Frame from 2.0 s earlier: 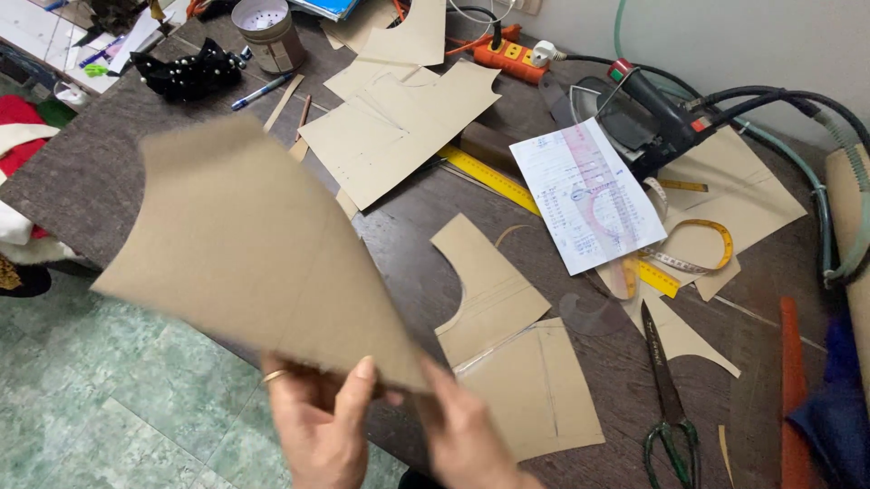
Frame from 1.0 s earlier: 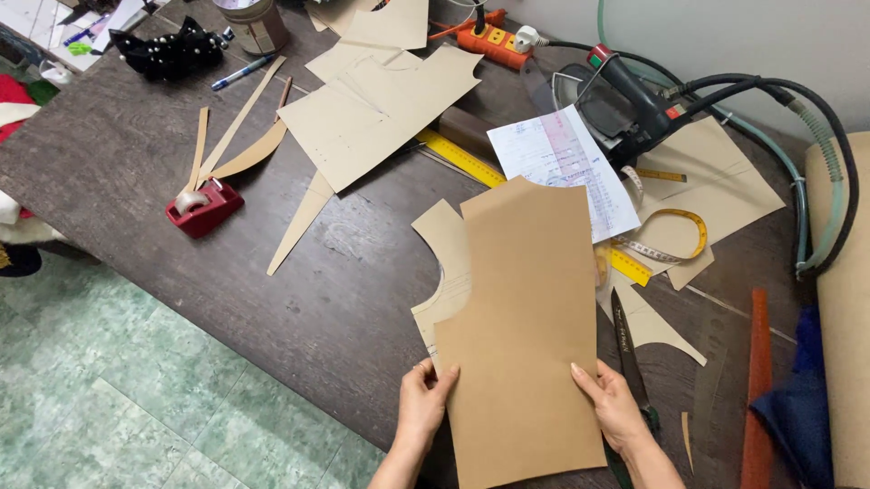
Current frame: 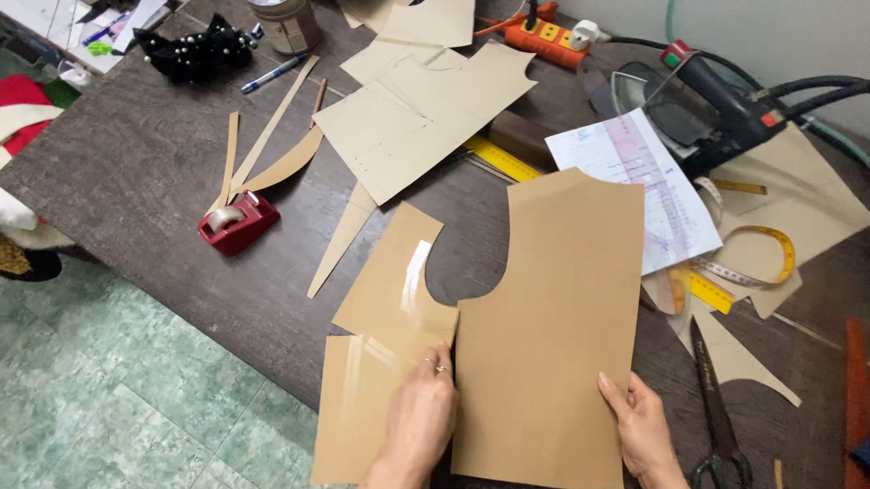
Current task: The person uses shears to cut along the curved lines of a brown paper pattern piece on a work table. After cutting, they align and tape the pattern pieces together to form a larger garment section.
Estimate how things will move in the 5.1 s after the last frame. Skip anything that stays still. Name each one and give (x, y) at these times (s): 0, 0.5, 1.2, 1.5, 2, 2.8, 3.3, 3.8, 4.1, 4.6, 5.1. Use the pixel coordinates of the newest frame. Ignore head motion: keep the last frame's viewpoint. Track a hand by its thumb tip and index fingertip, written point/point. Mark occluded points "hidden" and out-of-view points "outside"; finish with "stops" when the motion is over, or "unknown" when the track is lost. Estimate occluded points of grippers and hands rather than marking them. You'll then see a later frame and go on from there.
left hand: (440, 386)/(443, 350) (453, 352)/(450, 316) (451, 358)/(462, 319) (451, 356)/(462, 321) (452, 357)/(462, 322) (457, 355)/(460, 324) (457, 356)/(460, 323) (459, 348)/(463, 323) stops
right hand: (603, 380)/(599, 368) (612, 398)/(610, 380) (605, 388)/(601, 375) (604, 385)/(600, 372) (602, 387)/(599, 374) (613, 375)/(621, 365) (489, 324)/(483, 292) (487, 290)/(493, 251) stops

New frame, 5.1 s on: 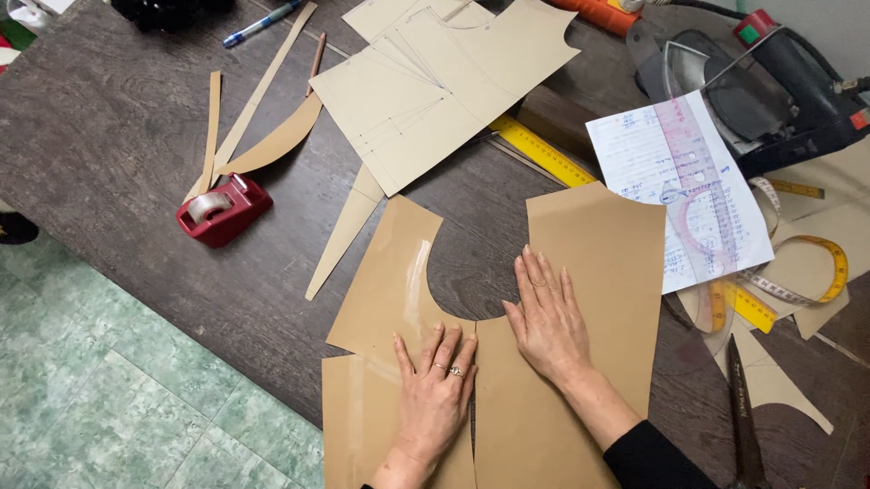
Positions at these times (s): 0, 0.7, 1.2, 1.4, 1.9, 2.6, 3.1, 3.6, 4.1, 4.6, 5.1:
right hand: (506, 304)/(519, 259) (490, 320)/(519, 260) stops

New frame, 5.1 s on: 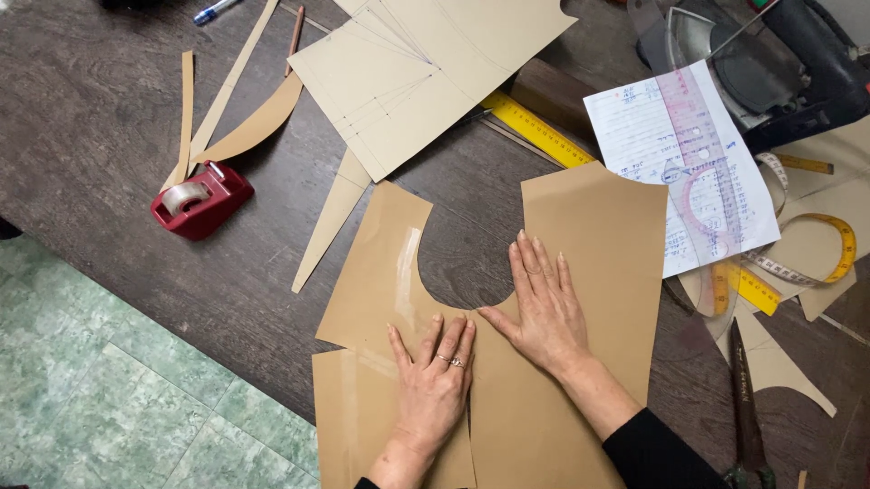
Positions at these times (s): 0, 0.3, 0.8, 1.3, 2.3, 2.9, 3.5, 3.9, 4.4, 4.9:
large brown paper bodice pattern piece: (572, 338) (572, 338) (572, 338) (572, 338) (572, 338) (572, 338) (572, 338) (571, 342) (702, 319) (838, 287)
taped brown paper pattern piece with dart: (385, 348) (385, 348) (385, 348) (385, 348) (385, 348) (385, 348) (385, 348) (385, 348) (390, 348) (266, 321)
left hand: (465, 359)/(471, 323) (465, 358)/(471, 324) (470, 356)/(472, 326) (469, 359)/(472, 335) (467, 366)/(472, 343) (466, 367)/(473, 345) (470, 378)/(474, 372) (466, 374)/(469, 367) (429, 487)/(426, 441) (177, 464)/(195, 469)
right hand: (482, 310)/(514, 246) (484, 311)/(509, 250) (485, 350)/(475, 323) (485, 353)/(470, 324) (486, 359)/(469, 330) (545, 344)/(537, 320) (660, 377)/(674, 350) (639, 378)/(639, 361) (797, 382)/(795, 369) outside

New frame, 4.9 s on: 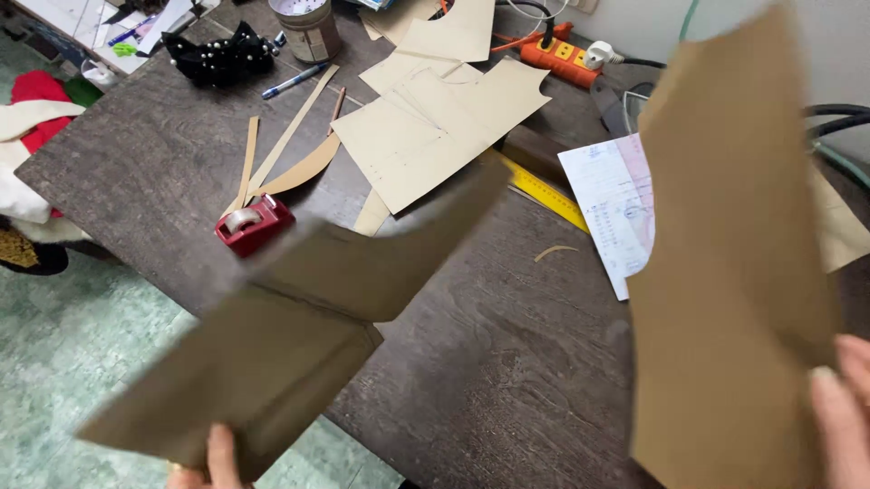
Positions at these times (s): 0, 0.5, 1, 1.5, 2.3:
large brown paper bodice pattern piece: (734, 272) (565, 374) (565, 374) (565, 377) (552, 372)
taped brown paper pattern piece with dart: (292, 326) (356, 309) stops
left hand: (217, 425)/(227, 439) (290, 399)/(264, 386) (416, 387)/(406, 361) (477, 382)/(477, 363) (348, 361)/(327, 336)
right hand: (817, 380)/(836, 338) (533, 417)/(531, 394) (661, 351)/(659, 343) (645, 366)/(646, 352) (641, 339)/(637, 356)

